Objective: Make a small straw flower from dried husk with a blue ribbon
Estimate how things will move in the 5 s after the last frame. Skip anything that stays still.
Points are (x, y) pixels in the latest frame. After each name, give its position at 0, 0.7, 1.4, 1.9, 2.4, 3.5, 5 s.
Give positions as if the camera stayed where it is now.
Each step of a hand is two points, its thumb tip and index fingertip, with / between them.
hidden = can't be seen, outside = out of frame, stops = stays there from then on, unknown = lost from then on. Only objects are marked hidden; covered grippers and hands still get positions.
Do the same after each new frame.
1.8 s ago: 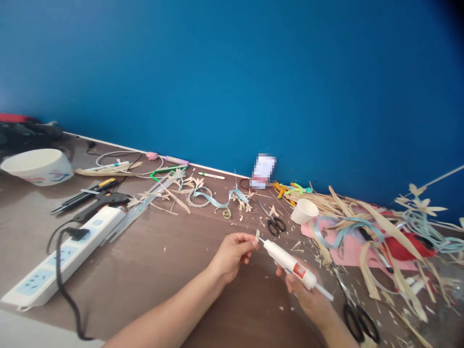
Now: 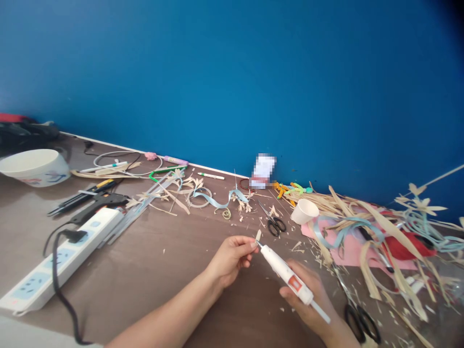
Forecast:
white hot glue gun: (286, 274) (286, 274) (288, 274) (289, 275) (287, 276) (290, 278) (306, 234)
right hand: (279, 289)/(286, 286) (282, 291)/(286, 287) (282, 289)/(288, 289) (284, 290)/(288, 290) (281, 289)/(289, 291) (284, 290)/(293, 295) (306, 248)/(305, 235)

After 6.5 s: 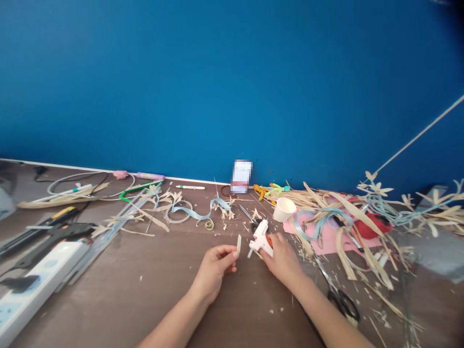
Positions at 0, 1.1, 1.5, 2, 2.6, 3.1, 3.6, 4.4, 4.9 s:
white hot glue gun: (262, 239) (248, 235) stops
small dried husk petal: (239, 245) (238, 245) (233, 241) (230, 237) (236, 244) (236, 243) (228, 239) (234, 242) (238, 243)
left hand: (241, 253)/(238, 252) (239, 252)/(237, 252) (236, 247)/(234, 248) (233, 243)/(232, 244) (237, 250)/(236, 250) (238, 250)/(235, 251) (230, 248)/(229, 248) (236, 251)/(235, 250) (240, 253)/(241, 253)
right hand: (264, 248)/(266, 242) (250, 248)/(247, 247) (263, 210)/(260, 214) (253, 209)/(252, 211) (243, 252)/(239, 248) (241, 251)/(243, 244) (243, 252)/(243, 244) (241, 253)/(237, 255) (242, 252)/(240, 253)

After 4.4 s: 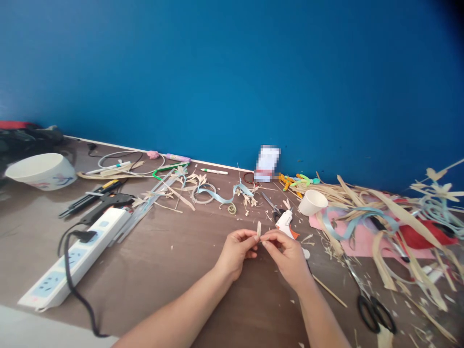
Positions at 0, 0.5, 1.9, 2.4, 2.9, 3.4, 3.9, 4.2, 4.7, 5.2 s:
small dried husk petal: (259, 229) (263, 230) (266, 235) (265, 236) (264, 235) (263, 237) (259, 232) (263, 237) stops
left hand: (261, 237)/(258, 236) (265, 240)/(265, 241) (265, 244)/(263, 246) (265, 245)/(265, 246) (259, 242)/(261, 246) (260, 244)/(261, 247) (259, 238)/(259, 241) (258, 240)/(262, 242) stops
right hand: (266, 241)/(261, 242) (266, 240)/(264, 241) (269, 243)/(271, 239) (269, 242)/(270, 246) (270, 246)/(263, 250) (265, 252)/(259, 258) (275, 247)/(275, 252) (266, 239)/(264, 252) (259, 244)/(263, 250) (277, 234)/(275, 235)

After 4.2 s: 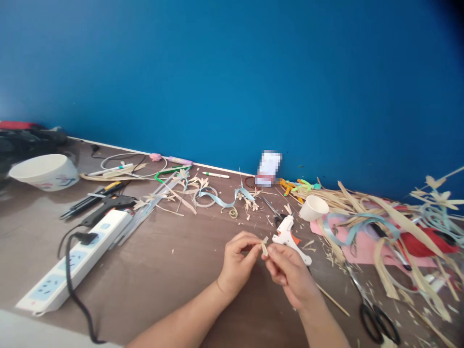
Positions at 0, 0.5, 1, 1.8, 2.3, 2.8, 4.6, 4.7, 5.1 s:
small dried husk petal: (265, 243) (265, 241) (264, 241) (263, 240) (266, 246) (270, 262) (261, 235) stops
left hand: (260, 246)/(264, 247) (262, 247)/(264, 250) (263, 246)/(265, 249) (266, 248)/(265, 249) (270, 255)/(270, 253) (272, 264)/(277, 262) (265, 243)/(266, 246) stops
right hand: (268, 245)/(266, 257) (262, 249)/(265, 256) (279, 239)/(277, 240) (279, 239)/(275, 247) (270, 256)/(268, 261) (277, 264)/(273, 263) (287, 199)/(286, 199) unknown

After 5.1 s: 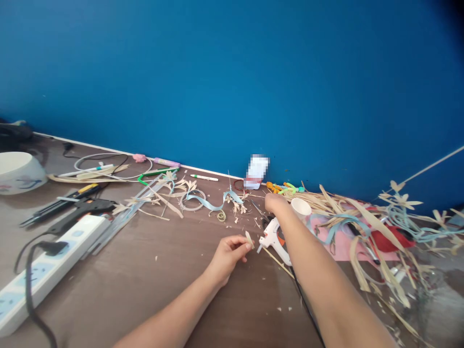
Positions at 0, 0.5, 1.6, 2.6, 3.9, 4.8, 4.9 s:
small dried husk petal: (249, 238) (248, 237) (248, 237) (248, 238) (249, 237) (243, 230) (242, 229)
small dried husk petal: hidden (242, 226) (254, 237) (257, 229) stops
left hand: (253, 245)/(253, 246) (252, 244)/(252, 248) (251, 242)/(249, 244) (247, 244)/(249, 244) (252, 246)/(254, 243) (247, 238)/(246, 239) (246, 238)/(246, 239)

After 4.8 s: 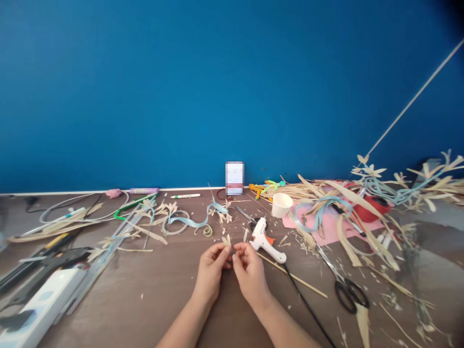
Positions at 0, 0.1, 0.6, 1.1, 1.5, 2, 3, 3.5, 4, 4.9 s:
small dried husk petal: (227, 241) (226, 240) (227, 243) (243, 320) (213, 291) (250, 318) (233, 298) (220, 281) (234, 296) (235, 272)
light blue ribbon: (320, 207) (320, 207) (319, 212) (294, 273) (249, 280) (258, 279) (269, 296) (249, 287) (268, 284) (282, 244)
left hand: (231, 248)/(232, 248) (231, 248)/(232, 248) (232, 249)/(233, 250) (250, 322)/(250, 327) (218, 301)/(222, 301) (252, 329)/(253, 324) (241, 313)/(242, 315) (224, 290)/(224, 291) (240, 311)/(242, 309) (244, 283)/(245, 284)
right hand: (235, 255)/(233, 251) (236, 254)/(233, 254) (306, 227)/(307, 225) (255, 293)/(251, 302) (264, 316)/(263, 295) (269, 245)/(261, 255) (266, 265)/(260, 271) (250, 306)/(246, 286) (273, 266)/(270, 267) (298, 220)/(292, 248)

